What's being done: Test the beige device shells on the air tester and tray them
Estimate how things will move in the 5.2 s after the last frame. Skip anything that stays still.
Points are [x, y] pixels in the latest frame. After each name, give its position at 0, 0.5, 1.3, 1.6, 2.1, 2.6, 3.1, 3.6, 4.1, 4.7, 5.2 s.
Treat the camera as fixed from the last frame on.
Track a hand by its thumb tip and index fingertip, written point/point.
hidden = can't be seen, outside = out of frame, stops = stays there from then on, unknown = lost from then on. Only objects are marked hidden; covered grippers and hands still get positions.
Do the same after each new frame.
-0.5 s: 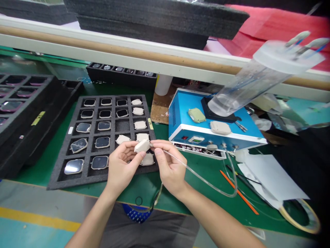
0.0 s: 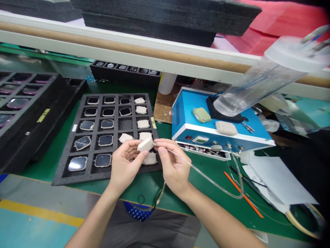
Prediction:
beige device shell: [145, 145] [145, 145] [145, 144] [145, 144] [145, 144] [145, 144] [144, 144] [126, 125] stops
beige device shell: [125, 112] [125, 112] [125, 112] [125, 112] [125, 112] [125, 112] [125, 112] [125, 113] [141, 134] [148, 147] [147, 147]
clear air hose: [210, 180] [210, 181] [213, 182] [213, 182] [213, 182] [212, 182] [210, 185] [214, 191] [222, 183] [210, 186] [206, 185]
left hand: [150, 151]/[144, 144] [151, 151]/[144, 144] [151, 151]/[143, 143] [150, 150]/[143, 143] [150, 150]/[143, 143] [150, 150]/[144, 144] [147, 149]/[141, 141] [125, 119]/[128, 115] [143, 135]/[140, 130] [152, 154]/[150, 143] [152, 155]/[151, 143]

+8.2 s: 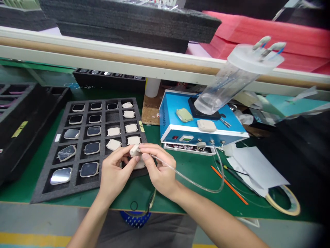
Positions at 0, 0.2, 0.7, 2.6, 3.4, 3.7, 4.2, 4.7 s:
beige device shell: [135, 150] [135, 150] [135, 150] [111, 129] stops
beige device shell: [112, 106] [112, 106] [112, 106] [112, 106] [109, 112] [108, 114] [131, 145] [136, 159]
clear air hose: [196, 184] [196, 184] [199, 185] [200, 181] [206, 179] [206, 172] [214, 189] [201, 188]
black foam grid tray: [97, 144] [97, 144] [97, 144] [97, 144] [105, 158] [106, 156] [101, 162] [101, 162]
left hand: [139, 157]/[138, 146] [140, 156]/[138, 146] [140, 156]/[138, 146] [106, 105]/[109, 104] [110, 123]/[114, 117] [111, 121]/[112, 113] [134, 147]/[130, 140] [142, 164]/[137, 155]
right hand: [145, 154]/[139, 154] [145, 154]/[139, 154] [145, 154]/[138, 154] [148, 149]/[143, 149] [145, 154]/[140, 154] [147, 153]/[142, 151] [157, 154]/[150, 153] [149, 160]/[144, 159]

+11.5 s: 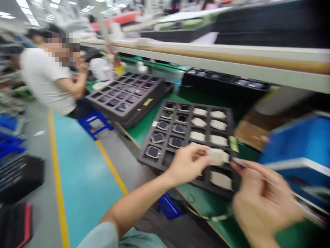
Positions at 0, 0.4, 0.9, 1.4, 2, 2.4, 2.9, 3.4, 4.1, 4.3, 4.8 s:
beige device shell: [217, 157] [230, 152] [226, 152] [226, 151] [229, 150] [232, 150] [231, 149] [230, 150] stops
clear air hose: [304, 202] outside outside outside outside outside outside outside outside outside outside
left hand: [218, 162]/[218, 155] [224, 158]/[222, 152] [224, 158]/[224, 153] [223, 159]/[224, 152] [222, 156]/[219, 148] [225, 155]/[219, 147] stops
right hand: [243, 165]/[236, 162] [239, 163]/[235, 157] [240, 163]/[235, 157] [239, 163]/[234, 157] [239, 159]/[234, 155] [242, 158]/[237, 154] [241, 158]/[237, 153] [240, 158]/[234, 153] stops

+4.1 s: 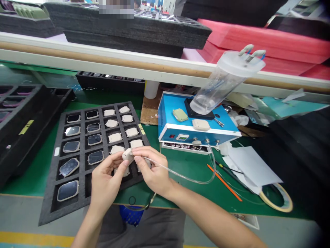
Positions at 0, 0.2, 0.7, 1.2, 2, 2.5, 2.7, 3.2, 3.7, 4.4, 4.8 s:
beige device shell: [128, 156] [128, 156] [128, 156] [128, 155] [118, 156] [93, 185] stops
beige device shell: [96, 157] [96, 157] [96, 157] [96, 157] [96, 157] [112, 156] [118, 156] [134, 156] [132, 157] stops
clear air hose: [189, 180] [190, 181] [188, 179] [189, 180] [195, 189] [187, 177] [185, 161] [194, 178] [187, 181] stops
left hand: [130, 160]/[127, 154] [130, 160]/[128, 154] [130, 160]/[127, 154] [131, 160]/[127, 153] [111, 163]/[114, 155] unknown
right hand: [137, 157]/[131, 157] [137, 157]/[130, 158] [136, 157]/[130, 158] [136, 156]/[130, 157] [140, 160]/[134, 160] [134, 156]/[129, 158] [134, 147]/[130, 143] [145, 154]/[139, 153] [141, 160]/[136, 158] stops

